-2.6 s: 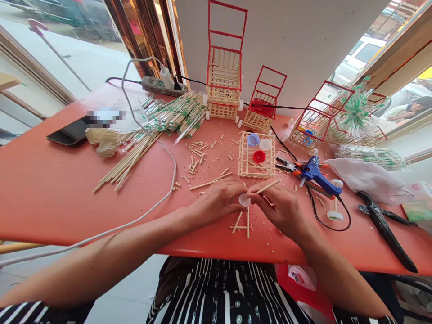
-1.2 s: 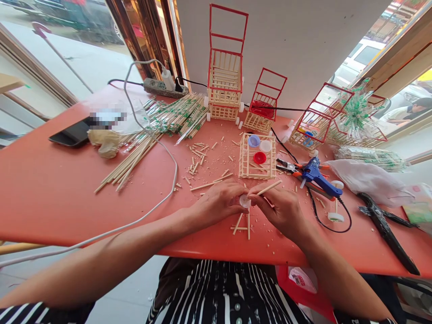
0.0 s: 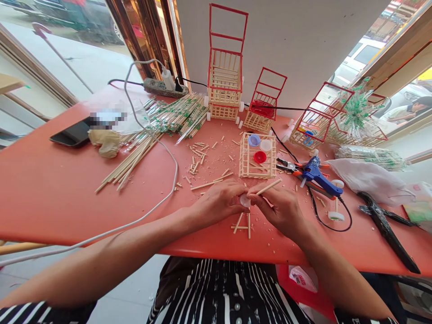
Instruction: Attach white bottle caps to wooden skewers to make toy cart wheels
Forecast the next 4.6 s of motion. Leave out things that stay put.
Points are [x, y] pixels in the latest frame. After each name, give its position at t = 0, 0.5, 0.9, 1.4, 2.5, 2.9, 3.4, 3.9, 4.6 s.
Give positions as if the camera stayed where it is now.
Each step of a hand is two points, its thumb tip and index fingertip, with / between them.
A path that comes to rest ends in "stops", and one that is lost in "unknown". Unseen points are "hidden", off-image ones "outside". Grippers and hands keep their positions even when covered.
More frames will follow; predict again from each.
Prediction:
short wooden skewer: [265, 189] [264, 188] [263, 188] [262, 188] [263, 188] [265, 189] [265, 190] [266, 188] [276, 181]
right hand: [250, 195]/[249, 199] [251, 195]/[249, 200] [249, 197]/[247, 201] [248, 198]/[245, 201] [248, 198]/[246, 200] [249, 197]/[247, 201] [249, 197]/[246, 201] [249, 196]/[247, 201] [257, 186]/[256, 192]

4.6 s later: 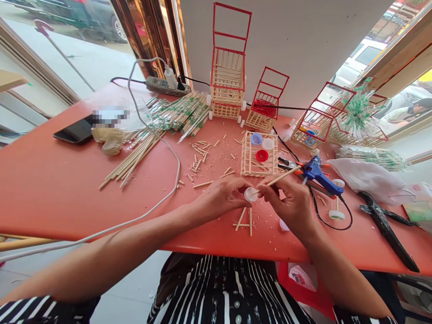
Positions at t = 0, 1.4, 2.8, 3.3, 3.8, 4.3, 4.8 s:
white bottle cap: [251, 194] [251, 196] [249, 198] [249, 199] [248, 199] [247, 204] [248, 205]
short wooden skewer: [278, 179] [276, 180] [271, 181] [270, 181] [268, 182] [256, 185] [257, 185]
left hand: [251, 202]/[253, 194] [249, 203]/[251, 198] [250, 206]/[250, 200] [250, 207]/[247, 202] [249, 207]/[248, 203] [245, 207]/[246, 206] [246, 209]/[245, 207]
right hand: [260, 184]/[259, 190] [258, 186]/[257, 192] [255, 190]/[254, 194] [255, 190]/[255, 195] [253, 191]/[255, 198] [247, 197]/[251, 205] [248, 196]/[253, 205]

